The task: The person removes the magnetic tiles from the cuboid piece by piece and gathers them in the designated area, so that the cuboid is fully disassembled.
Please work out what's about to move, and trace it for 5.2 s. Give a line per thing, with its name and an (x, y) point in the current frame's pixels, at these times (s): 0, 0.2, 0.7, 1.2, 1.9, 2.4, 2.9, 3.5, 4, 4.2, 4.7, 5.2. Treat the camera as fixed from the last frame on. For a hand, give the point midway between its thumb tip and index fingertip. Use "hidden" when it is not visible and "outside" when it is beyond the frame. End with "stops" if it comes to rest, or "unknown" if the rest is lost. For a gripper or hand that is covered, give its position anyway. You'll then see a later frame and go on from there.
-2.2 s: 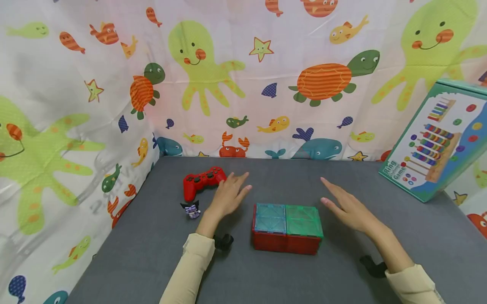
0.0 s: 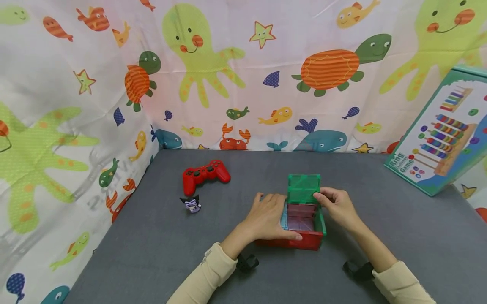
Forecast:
green magnetic tile: (304, 188) (304, 186) (309, 166) (294, 163) stops
green magnetic tile: (322, 222) (322, 222) (322, 222) (322, 222) (322, 222) (322, 222) (320, 221) (328, 226) (331, 228) (331, 228) (339, 215) (336, 175)
right hand: (313, 195) (314, 190) (318, 174) (307, 168) (305, 167) (314, 175) (318, 215) (326, 223) (336, 225) (339, 228) (348, 215) (347, 179)

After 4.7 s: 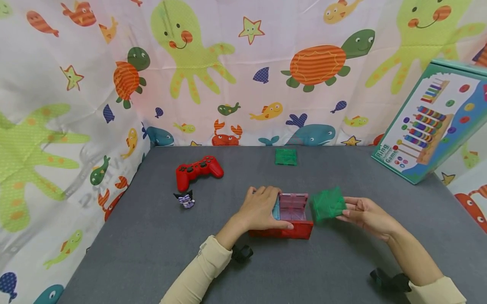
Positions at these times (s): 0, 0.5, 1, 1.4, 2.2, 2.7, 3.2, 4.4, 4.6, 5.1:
green magnetic tile: (328, 204) (325, 167) (321, 155) (318, 156) stops
red magnetic tile: (296, 231) (296, 231) (296, 231) (296, 231) (296, 231) (296, 231) (296, 231) (296, 229) (297, 229) (308, 212)
right hand: (336, 205) (336, 171) (333, 161) (330, 160) (325, 164) (326, 164) (319, 213) (303, 230) (304, 228) (318, 212)

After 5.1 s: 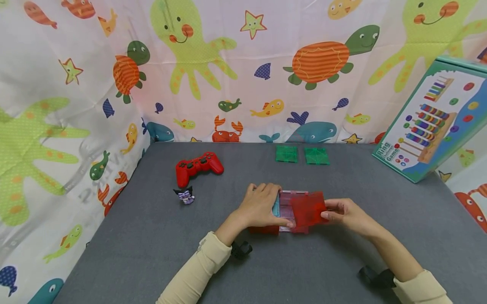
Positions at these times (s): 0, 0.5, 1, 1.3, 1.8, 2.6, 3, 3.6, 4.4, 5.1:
red magnetic tile: (309, 209) (320, 189) (338, 165) (350, 156) stops
pink magnetic tile: (291, 217) (291, 217) (291, 217) (291, 217) (291, 217) (291, 217) (291, 217) (291, 217) (291, 227) (290, 229)
blue magnetic tile: (276, 206) (276, 206) (276, 206) (276, 206) (276, 206) (276, 206) (276, 206) (276, 206) (273, 214) (273, 215)
red magnetic tile: (265, 230) (265, 230) (265, 230) (265, 230) (265, 230) (265, 230) (265, 230) (265, 230) (262, 238) (263, 241)
right hand: (319, 210) (333, 188) (351, 170) (362, 162) (360, 159) (360, 164) unknown

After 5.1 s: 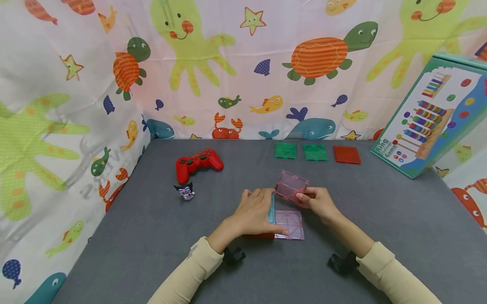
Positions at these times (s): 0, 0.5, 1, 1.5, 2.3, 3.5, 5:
pink magnetic tile: (291, 187) (302, 169) (298, 172) (290, 174) stops
pink magnetic tile: (289, 225) (289, 225) (289, 225) (289, 225) (289, 225) (290, 222) (307, 186)
right hand: (298, 194) (306, 178) (308, 175) (300, 177) (301, 178) (302, 220) (322, 187)

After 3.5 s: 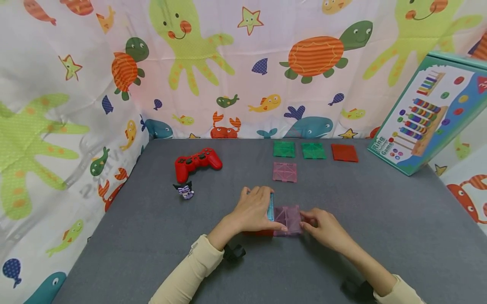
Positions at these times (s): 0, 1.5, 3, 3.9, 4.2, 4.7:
pink magnetic tile: (288, 220) (305, 183) (320, 173) stops
blue magnetic tile: (271, 209) (271, 209) (271, 209) (271, 209) (271, 209) (252, 206)
left hand: (281, 209) (281, 209) (281, 209) (263, 203) (251, 205) (250, 205)
right hand: (300, 217) (319, 184) (332, 177) (300, 188) (276, 201) (269, 204)

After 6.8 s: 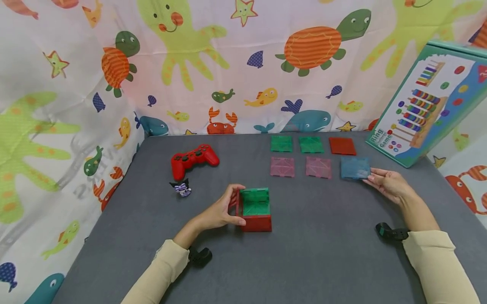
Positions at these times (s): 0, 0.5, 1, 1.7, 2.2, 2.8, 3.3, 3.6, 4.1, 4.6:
red magnetic tile: (257, 224) (257, 224) (257, 224) (256, 222) (256, 221) (293, 191) (287, 190) stops
green magnetic tile: (255, 195) (255, 195) (255, 195) (255, 195) (255, 195) (255, 195) (255, 195) (255, 195) (258, 222) (258, 223)
red magnetic tile: (239, 206) (239, 206) (239, 206) (239, 206) (239, 206) (239, 208) (239, 215) (239, 216) (240, 218) (241, 220)
left hand: (248, 202) (248, 202) (247, 201) (248, 200) (248, 200) (248, 204) (248, 213) (249, 214) (250, 216) (251, 218)

